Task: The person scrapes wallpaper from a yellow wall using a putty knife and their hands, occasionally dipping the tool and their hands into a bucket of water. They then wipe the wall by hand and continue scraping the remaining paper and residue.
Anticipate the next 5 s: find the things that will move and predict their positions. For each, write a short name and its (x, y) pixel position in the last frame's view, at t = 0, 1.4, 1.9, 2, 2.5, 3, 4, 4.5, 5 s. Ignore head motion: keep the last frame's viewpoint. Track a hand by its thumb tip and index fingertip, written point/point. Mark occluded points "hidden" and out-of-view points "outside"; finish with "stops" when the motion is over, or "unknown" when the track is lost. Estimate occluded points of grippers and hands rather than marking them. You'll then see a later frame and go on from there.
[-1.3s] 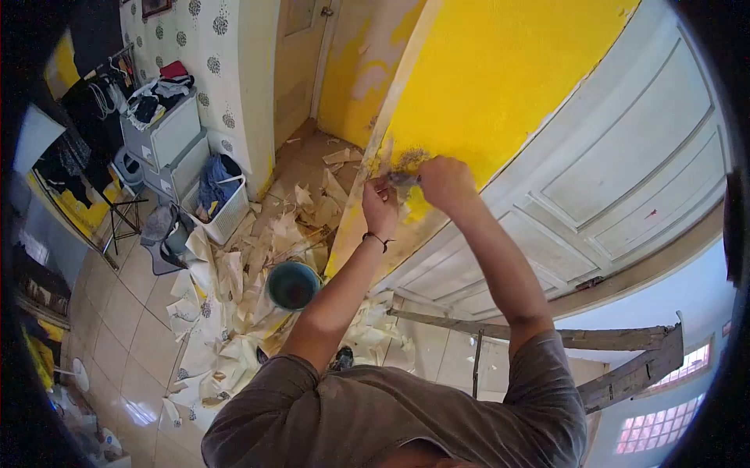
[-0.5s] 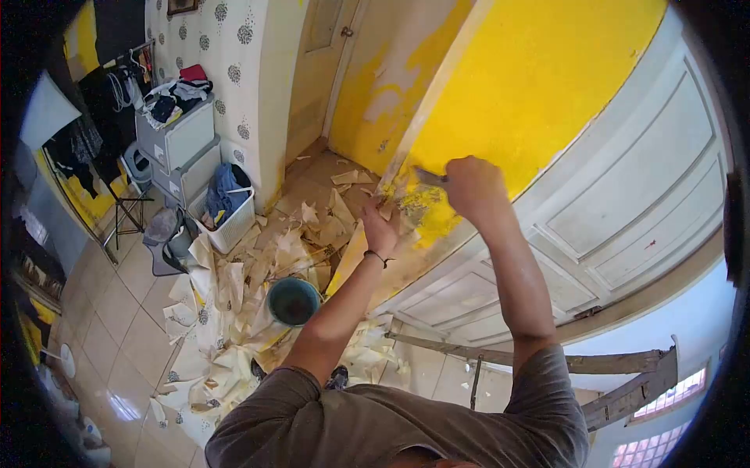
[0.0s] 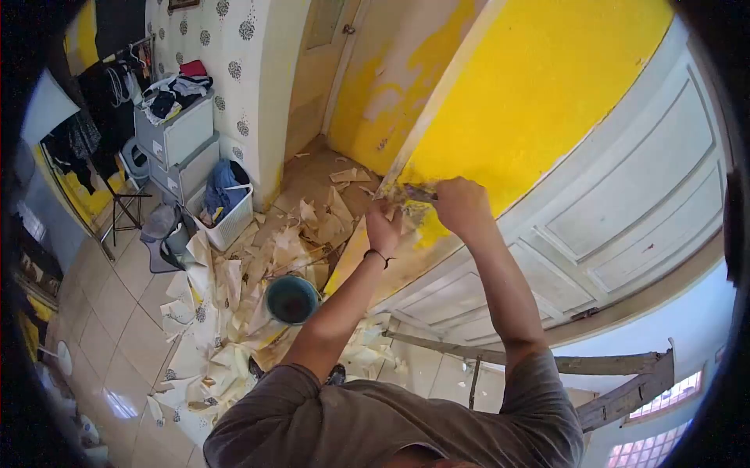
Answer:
metal putty knife: (427, 195) (450, 222) (452, 234) (443, 232) (435, 234) (425, 224) (424, 227) (439, 241) (517, 218)
left hand: (398, 210)/(385, 202) (390, 211)/(383, 210) (391, 231)/(387, 230) (388, 244)/(383, 243) (391, 231)/(381, 220) (399, 220)/(394, 205) (386, 235)/(384, 231) (396, 228)/(390, 225) (448, 247)/(438, 238)
right hand: (445, 199)/(446, 201) (457, 226)/(460, 228) (463, 244)/(469, 246) (453, 243)/(460, 244) (445, 245)/(451, 247) (440, 233)/(445, 234) (437, 238)/(438, 240) (457, 250)/(457, 252) (535, 217)/(538, 217)

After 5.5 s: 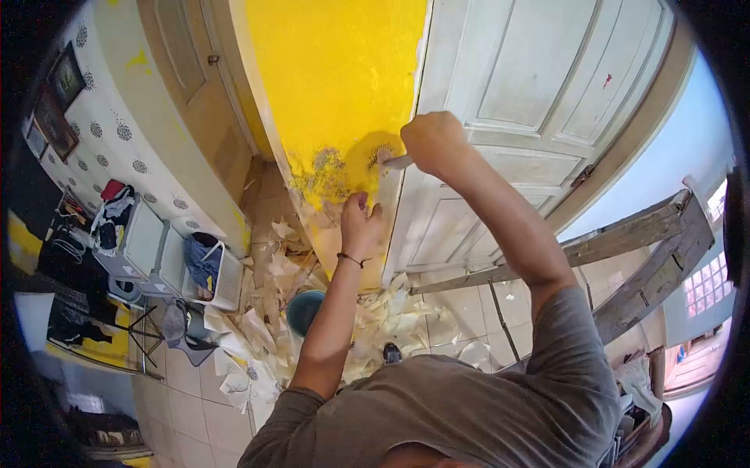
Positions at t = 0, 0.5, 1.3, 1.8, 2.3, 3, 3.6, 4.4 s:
metal putty knife: (402, 161) (393, 167) (440, 184) (402, 187) (404, 165) (413, 122) (417, 80) (439, 16)
left hand: (378, 206)/(366, 198) (383, 204)/(366, 192) (391, 183)/(383, 179) (388, 186)/(384, 182) (387, 190)/(382, 187) (377, 125)/(373, 113) (383, 109)/(379, 93) (412, 77)/(401, 75)
right hand: (420, 141)/(421, 143) (409, 156)/(411, 153) (449, 194)/(451, 193) (406, 208)/(413, 188) (409, 185)/(417, 163) (416, 154)/(428, 127) (418, 114)/(430, 85) (444, 55)/(453, 25)

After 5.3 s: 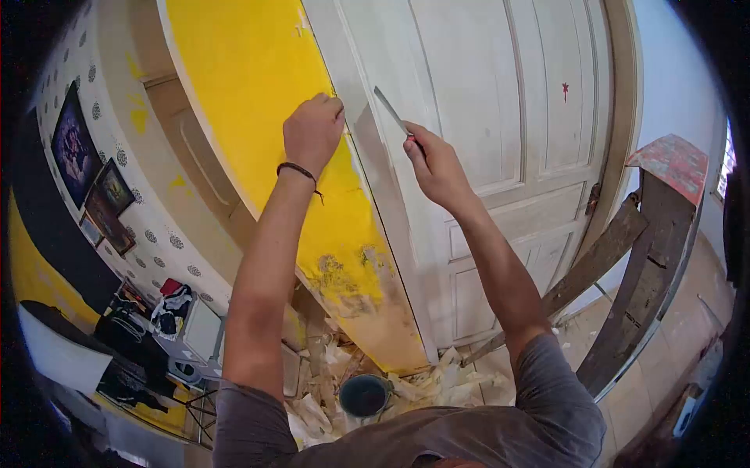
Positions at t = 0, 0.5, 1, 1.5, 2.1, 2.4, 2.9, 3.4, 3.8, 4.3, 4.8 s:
metal putty knife: (397, 119) (349, 107) (341, 121) (399, 234) (329, 84) (312, 48) (336, 31) (316, 47) (320, 2) (358, 81) (308, 40)
left hand: (342, 117)/(338, 108) (362, 196)/(356, 197) (372, 249)/(368, 246) (346, 130)/(331, 130) (379, 210)/(368, 180) (363, 230)/(352, 198) (305, 52)/(288, 33) (262, 31)/(259, 36) (299, 38)/(289, 28) (305, 12)/(298, 13) (276, 60)/(262, 38)
right hand: (409, 142)/(407, 125) (388, 125)/(368, 105) (371, 160)/(361, 127) (418, 267)/(413, 238) (344, 120)/(343, 88) (324, 76)/(324, 53) (348, 50)/(345, 28) (333, 69)/(326, 48) (326, 18)/(324, 4) (369, 103)/(364, 82) (318, 68)/(320, 42)

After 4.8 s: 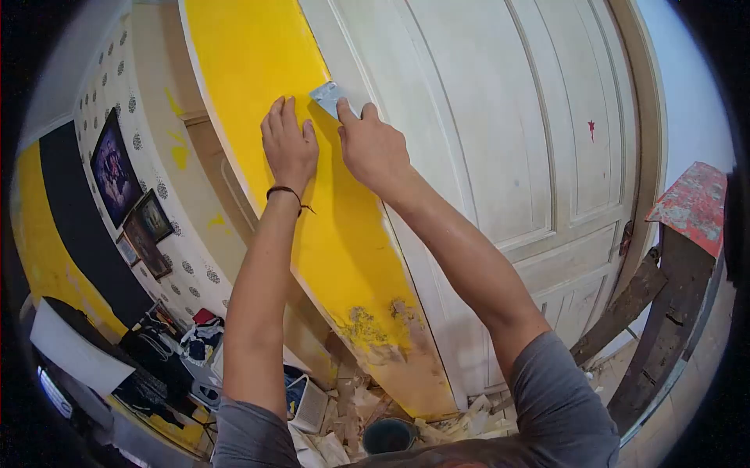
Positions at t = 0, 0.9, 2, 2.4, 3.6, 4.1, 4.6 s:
metal putty knife: (334, 103) (384, 108) (466, 309) (396, 210) (397, 265) (401, 204) (415, 245)
left hand: (306, 120)/(291, 98) (322, 86)/(320, 74) (356, 153)/(349, 120) (407, 303)/(407, 289) (401, 337)/(399, 327) (393, 249)/(380, 221) (384, 241)/(376, 215)
right hand: (344, 132)/(345, 104) (387, 143)/(393, 111) (467, 329)/(470, 305) (416, 242)/(409, 207) (414, 291)/(412, 266) (421, 224)/(411, 204) (438, 262)/(424, 244)

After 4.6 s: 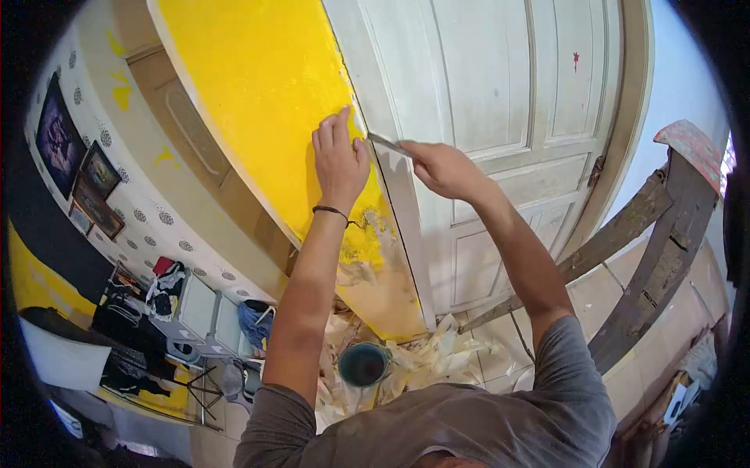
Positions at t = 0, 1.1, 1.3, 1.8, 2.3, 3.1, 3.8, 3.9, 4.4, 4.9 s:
metal putty knife: (391, 145) (395, 236) (405, 247) (421, 278) (413, 274) (428, 326) (381, 406) (384, 423) (350, 453) (349, 452)
left hand: (356, 141)/(348, 111) (357, 118)/(349, 116) (370, 143)/(362, 141) (370, 145)/(363, 145) (367, 143)/(358, 147) (400, 344)/(401, 350) (369, 417)/(380, 417) (374, 419)/(389, 420) (354, 452)/(356, 457) (356, 452)/(355, 454)
right hand: (418, 164)/(402, 144) (410, 260)/(404, 236) (417, 269)/(412, 246) (431, 297)/(426, 278) (424, 291)/(421, 271) (428, 334)/(429, 324) (382, 408)/(385, 409) (382, 424)/(385, 423) (372, 375)/(372, 370) (357, 379)/(357, 382)

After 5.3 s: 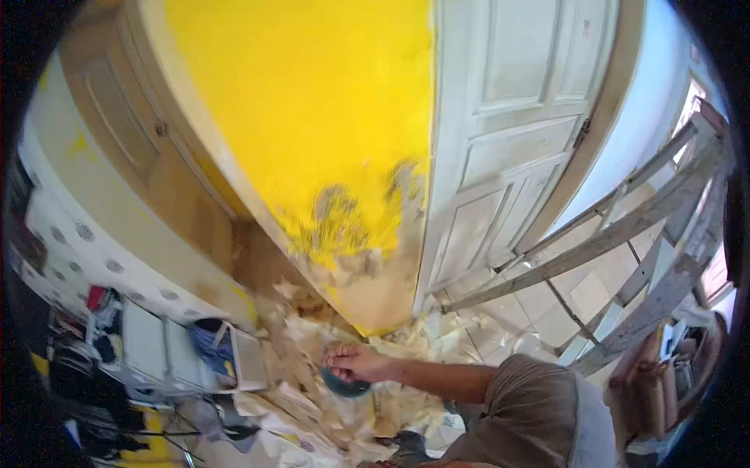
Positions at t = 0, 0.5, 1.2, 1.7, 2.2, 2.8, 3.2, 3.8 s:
metal putty knife: (367, 458) (354, 435) hidden hidden hidden hidden hidden (387, 464)
left hand: (370, 415)/(377, 415) (346, 433)/(355, 434) (357, 441)/(365, 441) (379, 448)/(371, 449) (380, 444)/(372, 444) (371, 450)/(375, 452) (365, 448)/(368, 450) (377, 455)/(386, 455)
right hand: (329, 362)/(331, 369) outside (375, 108)/(407, 33) (396, 113)/(426, 31) (380, 36)/outside (401, 149)/(424, 83) (409, 154)/(434, 88) (444, 229)/(442, 211)

